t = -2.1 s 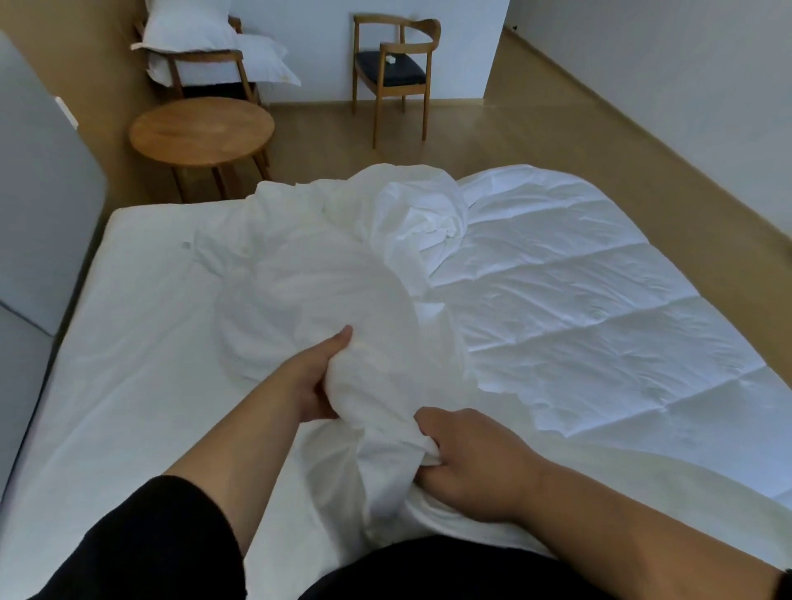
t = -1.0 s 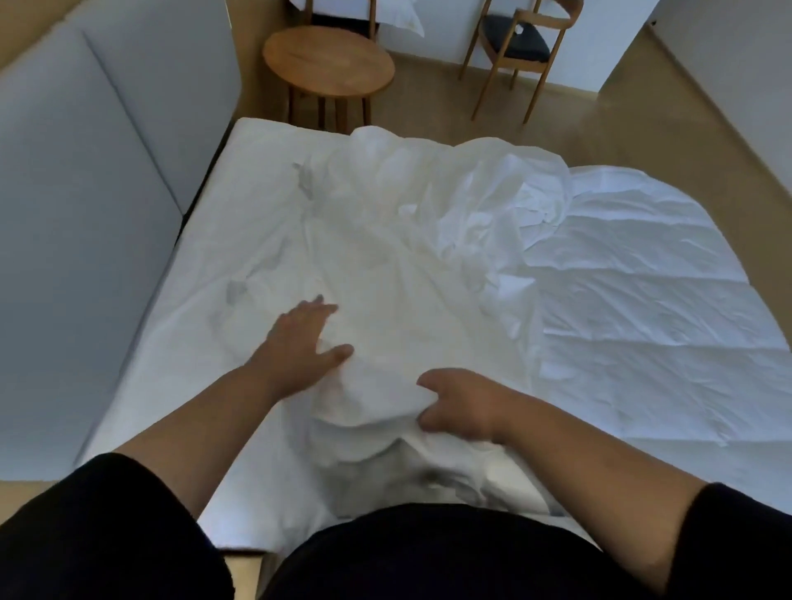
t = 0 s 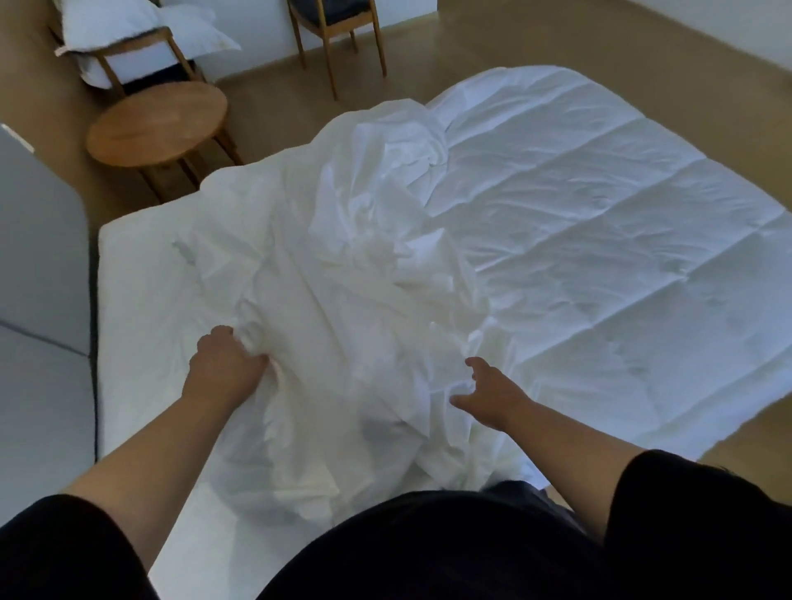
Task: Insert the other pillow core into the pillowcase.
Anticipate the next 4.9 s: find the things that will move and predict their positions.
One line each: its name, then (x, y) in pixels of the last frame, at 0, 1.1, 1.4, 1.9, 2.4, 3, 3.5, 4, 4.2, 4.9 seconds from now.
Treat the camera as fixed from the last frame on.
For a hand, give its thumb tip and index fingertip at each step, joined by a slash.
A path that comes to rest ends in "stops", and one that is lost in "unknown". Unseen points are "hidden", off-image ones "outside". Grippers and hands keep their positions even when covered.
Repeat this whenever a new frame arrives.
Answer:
white duvet cover: (353, 315) (426, 320) (419, 321) (451, 319) (456, 341) (459, 281) (459, 296) (421, 301) (409, 289) (470, 254)
left hand: (263, 351)/(235, 344) (458, 396)/(453, 364) (435, 405)/(442, 380) (440, 309)/(441, 293) (440, 319)/(447, 302) (409, 238)/(386, 224) (446, 279)/(428, 272) (336, 310)/(325, 305) (318, 311)/(313, 298) (544, 332)/(537, 308)
right hand: (451, 398)/(467, 359) (541, 423)/(545, 435) (563, 419)/(573, 427) (619, 324)/(641, 329) (548, 396)/(549, 376) outside (597, 377)/(602, 355) (659, 328)/(670, 345) (626, 323)/(641, 333) (635, 308)/(640, 327)

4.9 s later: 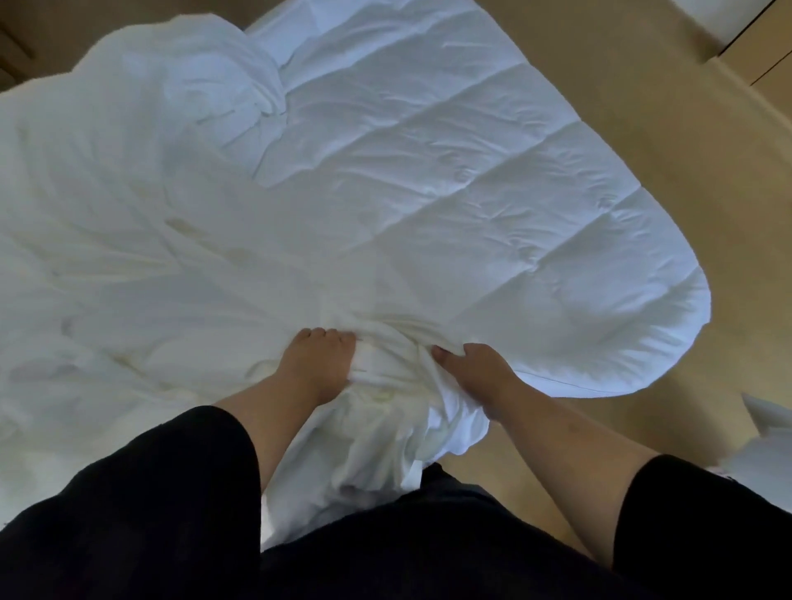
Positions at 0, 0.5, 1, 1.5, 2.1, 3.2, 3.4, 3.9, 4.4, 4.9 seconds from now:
white duvet cover: (235, 278) (226, 259) (287, 278) (291, 279) (329, 263) (418, 259) (450, 232) (412, 233) (383, 218) (436, 211)
left hand: (344, 368)/(343, 334) (306, 333)/(265, 307) (161, 348)/(103, 338) (291, 380)/(259, 304) (386, 350)/(380, 343) (520, 191)/(502, 219) (568, 175)/(458, 163) (419, 194)/(409, 176) (471, 258)/(462, 180) (449, 206)/(430, 199)
right hand: (434, 345)/(442, 363) (451, 283)/(473, 306) (547, 215)/(569, 225) (525, 372)/(544, 343) (494, 369)/(512, 311) (596, 265)/(596, 265) (628, 218)/(629, 222) (584, 241)/(571, 251) (604, 232)/(553, 245) (577, 243)/(579, 254)

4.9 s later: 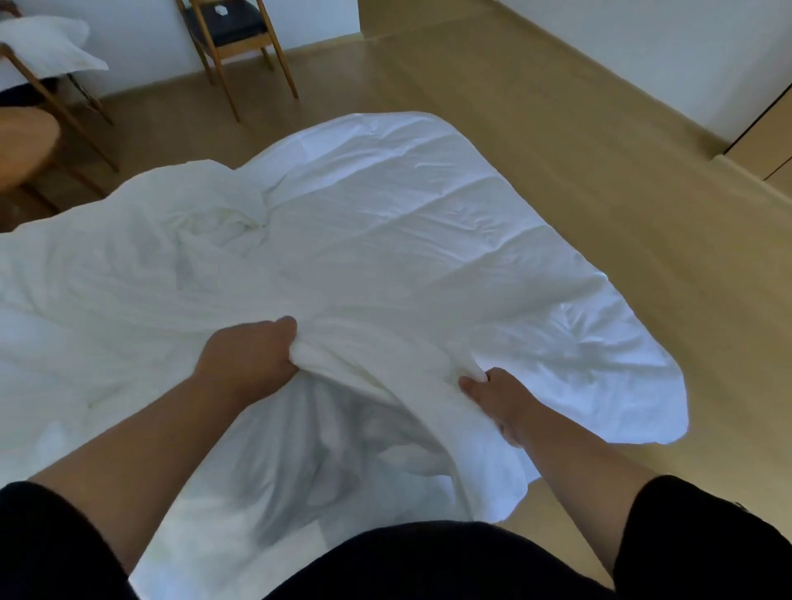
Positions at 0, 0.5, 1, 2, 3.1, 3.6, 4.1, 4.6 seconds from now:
white duvet cover: (297, 346) (295, 334) (227, 354) (25, 427) (16, 450) outside (118, 493) (89, 508)
left hand: (298, 346)/(281, 340) (233, 299)/(217, 295) (331, 381)/(319, 340) (44, 522)/(13, 501) (68, 580)/(61, 513) outside outside outside
right hand: (458, 375)/(468, 383) (528, 288)/(544, 297) (363, 354)/(359, 339) (193, 443)/(196, 408) (239, 532)/(222, 521) outside outside outside/(123, 558)

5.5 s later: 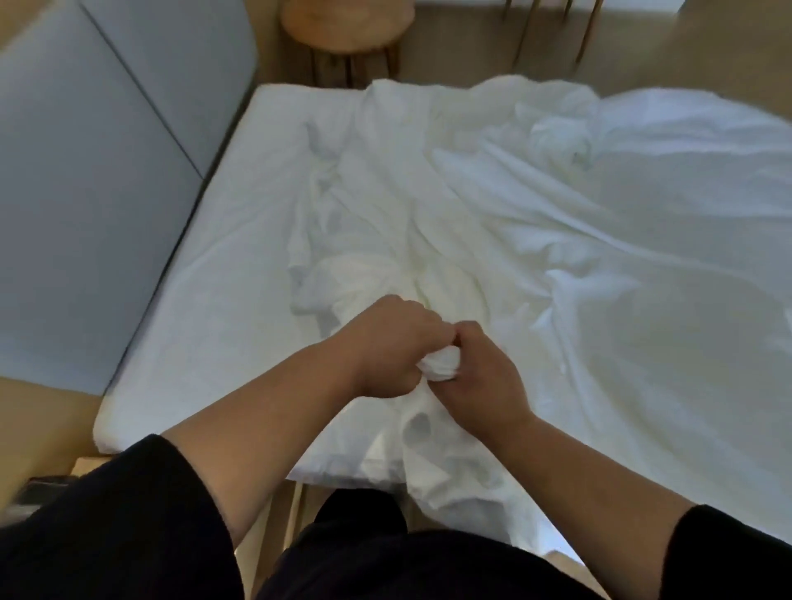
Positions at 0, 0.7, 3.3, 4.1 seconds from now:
white duvet cover: (483, 291) (522, 262) (660, 178) (614, 176)
left hand: (420, 355)/(437, 352) (534, 227)/(517, 214) (706, 34)/(708, 63) (570, 192)/(595, 195)
right hand: (424, 361)/(443, 343) (472, 396)/(468, 375) outside (671, 146)/(582, 196)

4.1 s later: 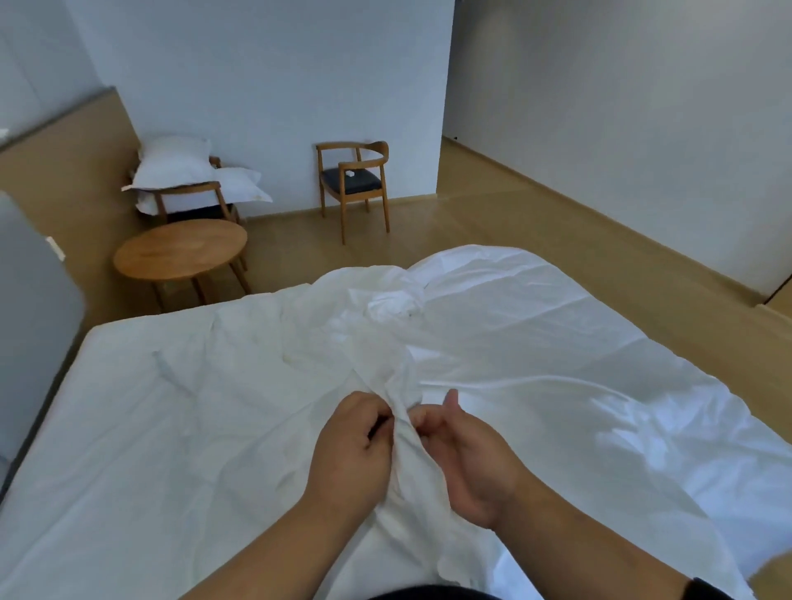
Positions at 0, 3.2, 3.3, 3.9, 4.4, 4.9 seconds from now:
white duvet cover: (408, 408) (355, 452) (352, 449) (343, 452) (354, 461) (368, 467)
left hand: (387, 421)/(400, 432) (233, 290)/(236, 299) (228, 292)/(232, 303) (197, 276)/(200, 278) (184, 294)/(171, 300) (320, 425)/(331, 359)
right hand: (429, 387)/(396, 425) (460, 486)/(459, 513) (474, 480)/(466, 506) (545, 436)/(549, 442) (443, 519)/(478, 478) (455, 538)/(454, 550)

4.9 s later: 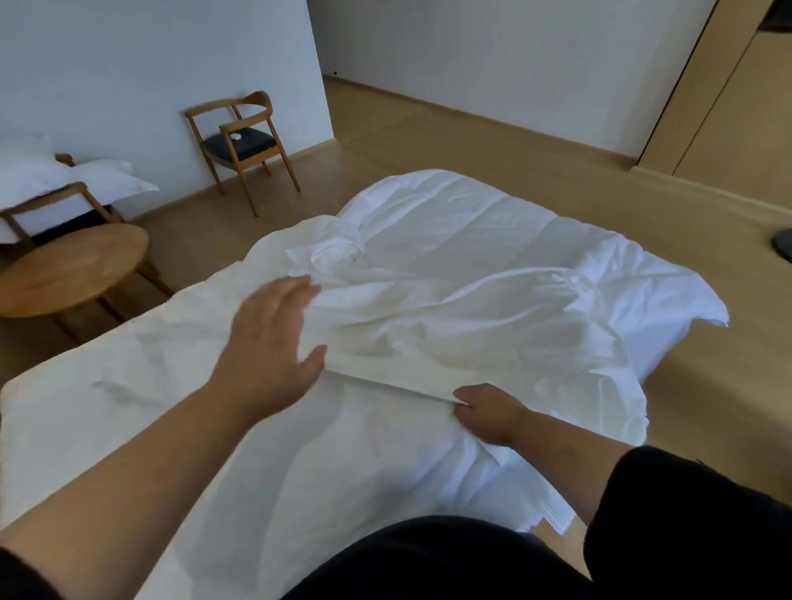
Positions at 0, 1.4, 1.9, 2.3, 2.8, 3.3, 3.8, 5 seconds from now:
white duvet cover: (371, 384) (412, 320) (413, 326) (418, 316) (405, 325) (401, 329) (428, 324) (319, 388)
left hand: (325, 347)/(313, 289) (342, 292)/(320, 301) (331, 313)/(313, 325) (319, 310)/(300, 323) (326, 322)/(296, 345) (331, 339)/(329, 324) (339, 355)/(330, 346) (312, 472)/(275, 420)
right hand: (461, 406)/(463, 416) (505, 286)/(509, 258) (551, 372)/(547, 356) (571, 269)/(566, 279) (548, 261)/(549, 263) (532, 344)/(529, 354) (582, 282)/(606, 287) (425, 383)/(401, 387)

